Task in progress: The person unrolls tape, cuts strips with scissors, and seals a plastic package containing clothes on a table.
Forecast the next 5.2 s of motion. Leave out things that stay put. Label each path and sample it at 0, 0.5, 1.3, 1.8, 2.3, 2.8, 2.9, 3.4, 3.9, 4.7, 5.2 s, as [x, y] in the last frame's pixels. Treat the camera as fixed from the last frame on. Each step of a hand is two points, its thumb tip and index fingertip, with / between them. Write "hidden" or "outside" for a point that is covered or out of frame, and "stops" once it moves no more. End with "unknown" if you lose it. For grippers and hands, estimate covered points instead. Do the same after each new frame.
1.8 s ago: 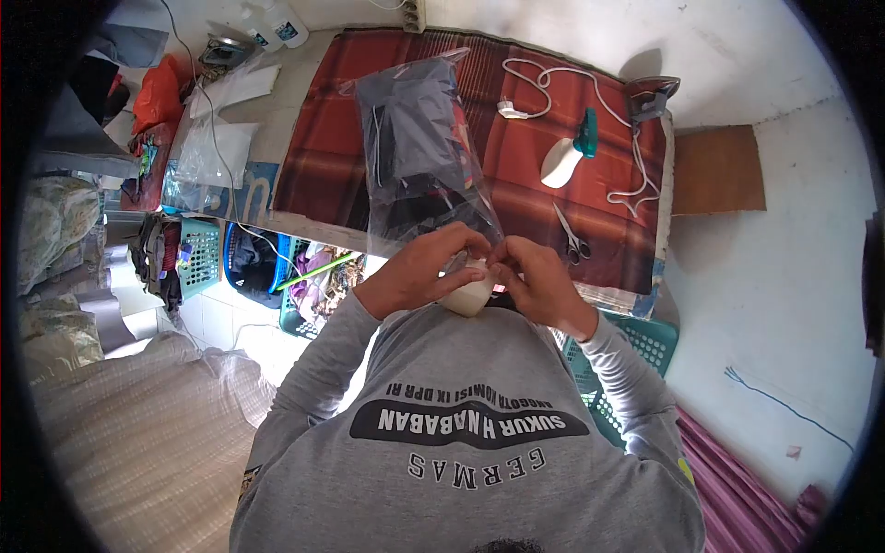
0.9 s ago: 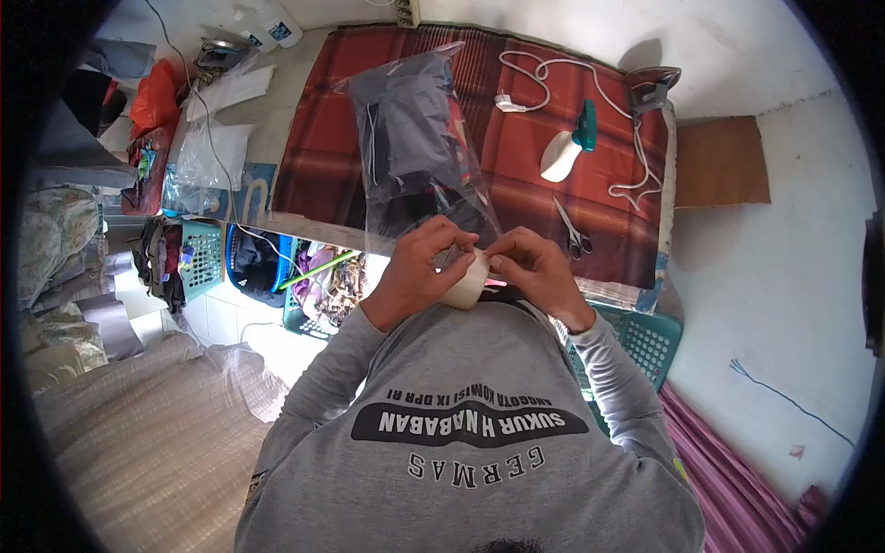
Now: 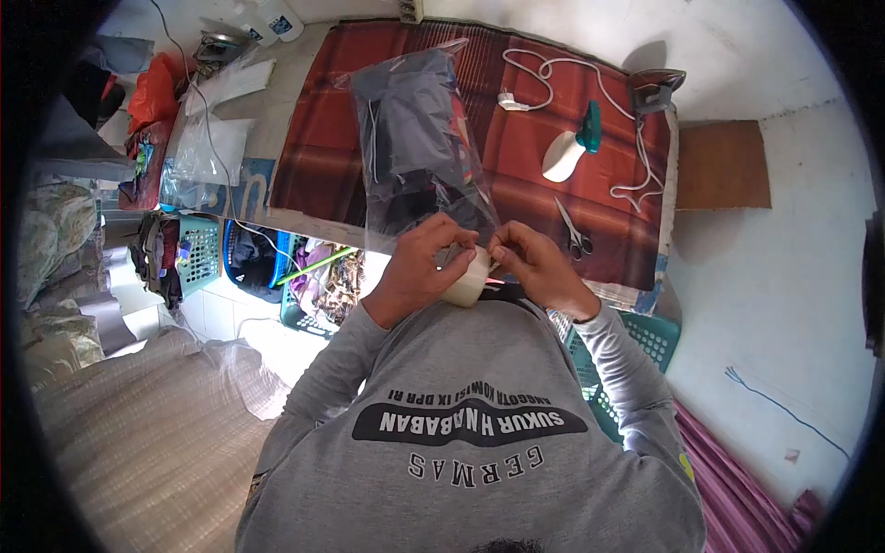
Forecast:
roll of clear tape: [469, 279] [472, 279] [469, 272] [467, 272] [458, 272] [465, 274] [465, 273] [465, 269] [472, 282] [484, 261] [490, 273]
left hand: [469, 254]/[473, 240] [473, 253]/[480, 238] [472, 245]/[474, 239] [470, 244]/[470, 239] [455, 250]/[451, 241] [463, 247]/[460, 238] [464, 246]/[460, 237] [460, 237]/[457, 231] [481, 249]/[478, 230] [494, 283]/[496, 233] [496, 292]/[499, 252]
right hand: [493, 251]/[492, 252] [507, 244]/[503, 247] [614, 274]/[625, 268] [486, 281]/[481, 270] [455, 280]/[463, 273] [459, 280]/[467, 273] [458, 279]/[466, 272] [459, 276]/[463, 268] [488, 258]/[491, 250] [504, 286]/[504, 279] [519, 301]/[514, 289]

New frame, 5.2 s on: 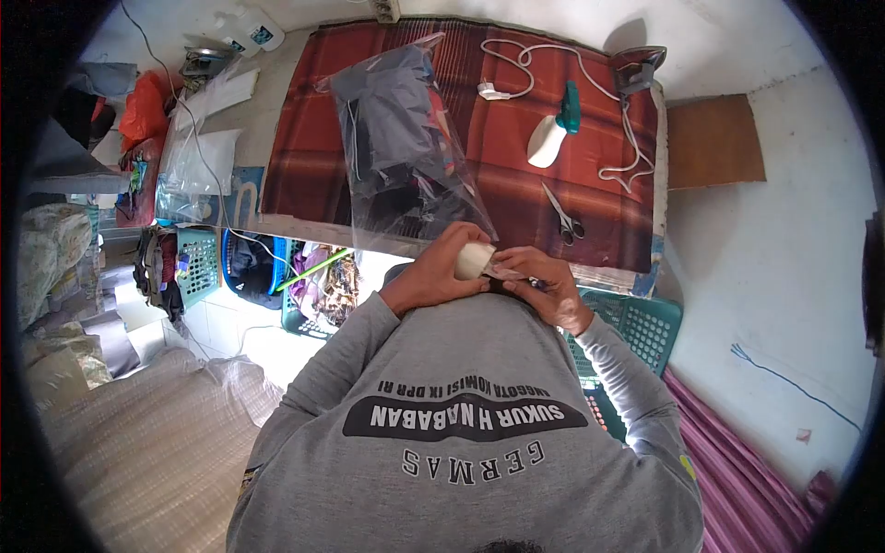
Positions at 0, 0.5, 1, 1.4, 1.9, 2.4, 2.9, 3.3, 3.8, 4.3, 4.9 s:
roll of clear tape: [474, 261] [465, 255] [477, 245] [476, 274] [477, 279] [484, 277] [485, 274] [490, 273] [479, 270] [479, 267] [489, 299]
left hand: [482, 280]/[483, 240] [482, 277]/[470, 234] [498, 266]/[492, 220] [482, 230]/[485, 225] [485, 218]/[483, 208] [479, 202]/[473, 185] [488, 217]/[506, 194] [485, 185]/[502, 185] [493, 180]/[493, 170] [483, 173]/[485, 172] [494, 184]/[508, 194]
right hand: [506, 287]/[499, 275] [507, 304]/[499, 291] [514, 224]/[506, 215] [516, 198]/[506, 203] [507, 214]/[497, 218] [502, 221]/[504, 223] [495, 212]/[503, 216] [499, 211]/[509, 205] [514, 205]/[551, 169] [520, 244]/[533, 212] [586, 238]/[592, 225]

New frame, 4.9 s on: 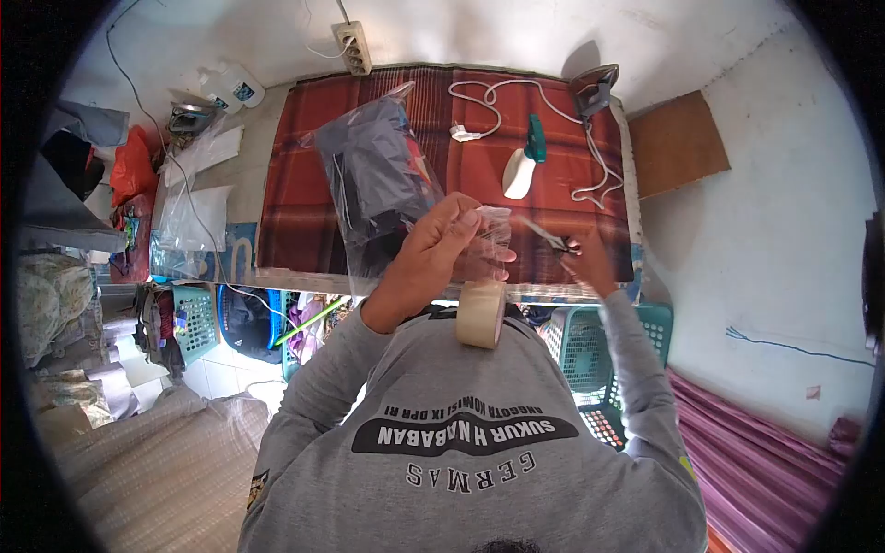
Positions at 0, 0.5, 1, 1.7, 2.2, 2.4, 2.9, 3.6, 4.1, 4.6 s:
roll of clear tape: [481, 315] [484, 319] [483, 322] [482, 322] [487, 329] [483, 330] [482, 324] [486, 336] [480, 339] [431, 330]
black-handled scissors: [555, 241] [571, 266] [560, 260] [576, 291] [547, 282] [547, 277] [568, 305] [541, 303] [572, 235] [535, 240]
strip of clear tape: hidden hidden hidden [510, 179] [521, 182] [515, 181] [493, 171] [514, 182] [473, 178] [438, 172]
strip of clear tape: hidden hidden hidden hidden hidden hidden [502, 229] [517, 242] [493, 227] [462, 222]
strip of clear tape: hidden hidden hidden hidden hidden hidden hidden hidden [501, 273] [453, 270]
left hand: [473, 214]/[486, 222] [488, 208]/[512, 220] [485, 205]/[516, 223] [496, 255]/[505, 198] [506, 244]/[521, 196] [499, 242]/[514, 196] [486, 270]/[489, 186] [496, 278]/[516, 196] [484, 273]/[477, 187] [436, 268]/[441, 180]
right hand: [567, 257]/[571, 244] [597, 307]/[599, 272] [582, 293]/[592, 264] [602, 331]/[604, 293] [568, 320]/[575, 287] [571, 314]/[581, 283] [594, 344]/[595, 307] [564, 337]/[574, 311] [566, 264]/[583, 256] [507, 226]/[514, 216]

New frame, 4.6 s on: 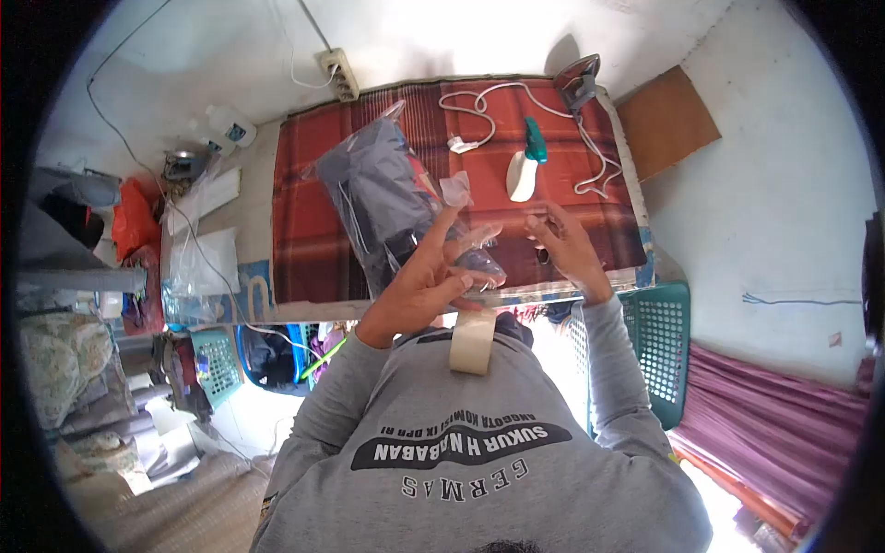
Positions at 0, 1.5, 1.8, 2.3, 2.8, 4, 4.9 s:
roll of clear tape: [472, 343] [454, 354] [445, 354] [443, 355] [442, 359] [435, 362] [445, 368]
strip of clear tape: [455, 189] [484, 223] [475, 221] [483, 225] [508, 255] hidden hidden
strip of clear tape: [484, 282] [480, 316] [471, 315] [475, 314] [478, 320] [468, 320] [501, 315]
left hand: [468, 282]/[459, 197] [471, 310]/[486, 229] [462, 309]/[478, 230] [463, 305]/[482, 230] [469, 316]/[499, 255] [457, 309]/[477, 246] [469, 307]/[496, 250]
right hand: [524, 231]/[528, 220] [570, 298]/[571, 302] [577, 305]/[577, 308] [558, 299]/[561, 304] [515, 258]/[509, 250] [542, 306]/[550, 310] [497, 320]/[502, 311]

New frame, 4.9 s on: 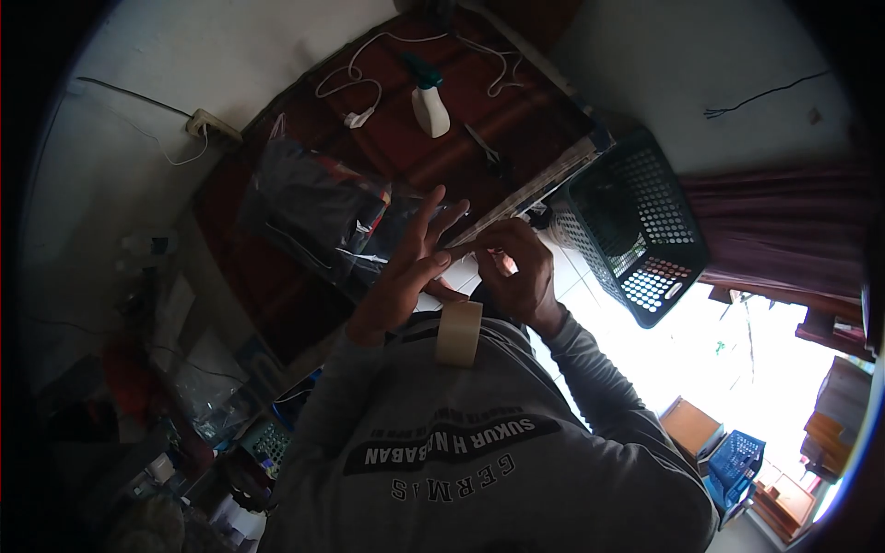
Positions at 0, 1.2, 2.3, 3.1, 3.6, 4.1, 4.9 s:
roll of clear tape: [458, 333] [464, 316] [436, 327] [441, 335] [442, 322] [438, 323] [439, 329]
left hand: [443, 258]/[437, 187] [450, 249]/[441, 185] [433, 297]/[404, 216] [426, 315]/[422, 283] [433, 303]/[426, 297] [427, 296]/[425, 290] [404, 288]/[415, 259]
right hand: [481, 254]/[481, 243] [574, 176]/[585, 181] [441, 315]/[441, 288] [449, 299]/[452, 298] [448, 324]/[459, 264] [439, 319]/[439, 284] [436, 292]/[438, 293]

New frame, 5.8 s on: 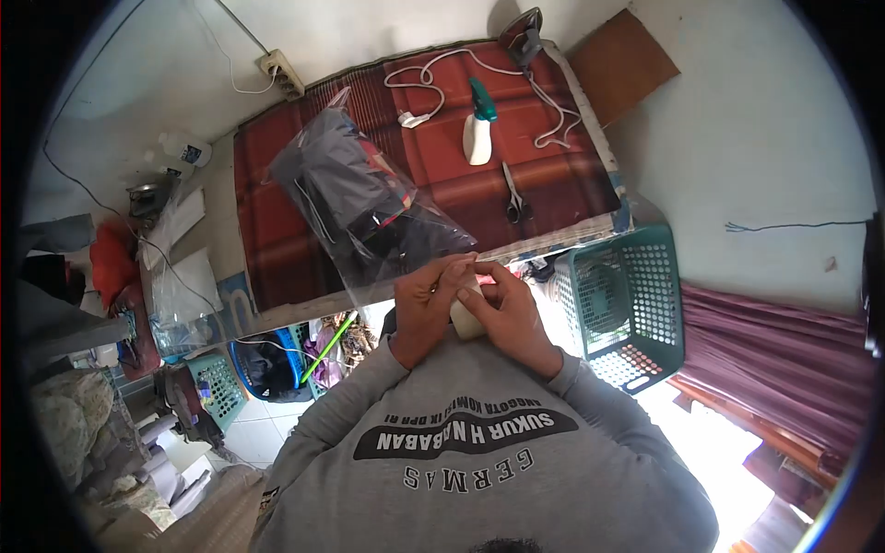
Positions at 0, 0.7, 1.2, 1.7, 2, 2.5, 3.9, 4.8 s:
roll of clear tape: [466, 315] [464, 315] [415, 342] [418, 352] [420, 354] [421, 353] [413, 332] [422, 361]
black-handled scissors: [514, 196] [514, 196] [539, 285] [489, 314] [480, 311] [481, 310] [430, 299] [507, 339]
strip of clear tape: hidden hidden hidden hidden hidden hidden [394, 227] [433, 237]
left hand: [458, 268]/[470, 260] [435, 261]/[458, 262] [404, 262]/[441, 282] [427, 272]/[457, 296] [425, 268]/[456, 297] [424, 273]/[455, 298] [406, 292]/[394, 235] [423, 299]/[434, 238]
right hand: [460, 293]/[465, 274] [518, 218]/[529, 211] [540, 287]/[541, 272] [516, 354]/[520, 319] [507, 349]/[507, 315] [511, 338]/[520, 316] [414, 344]/[423, 322] [535, 375]/[535, 347]

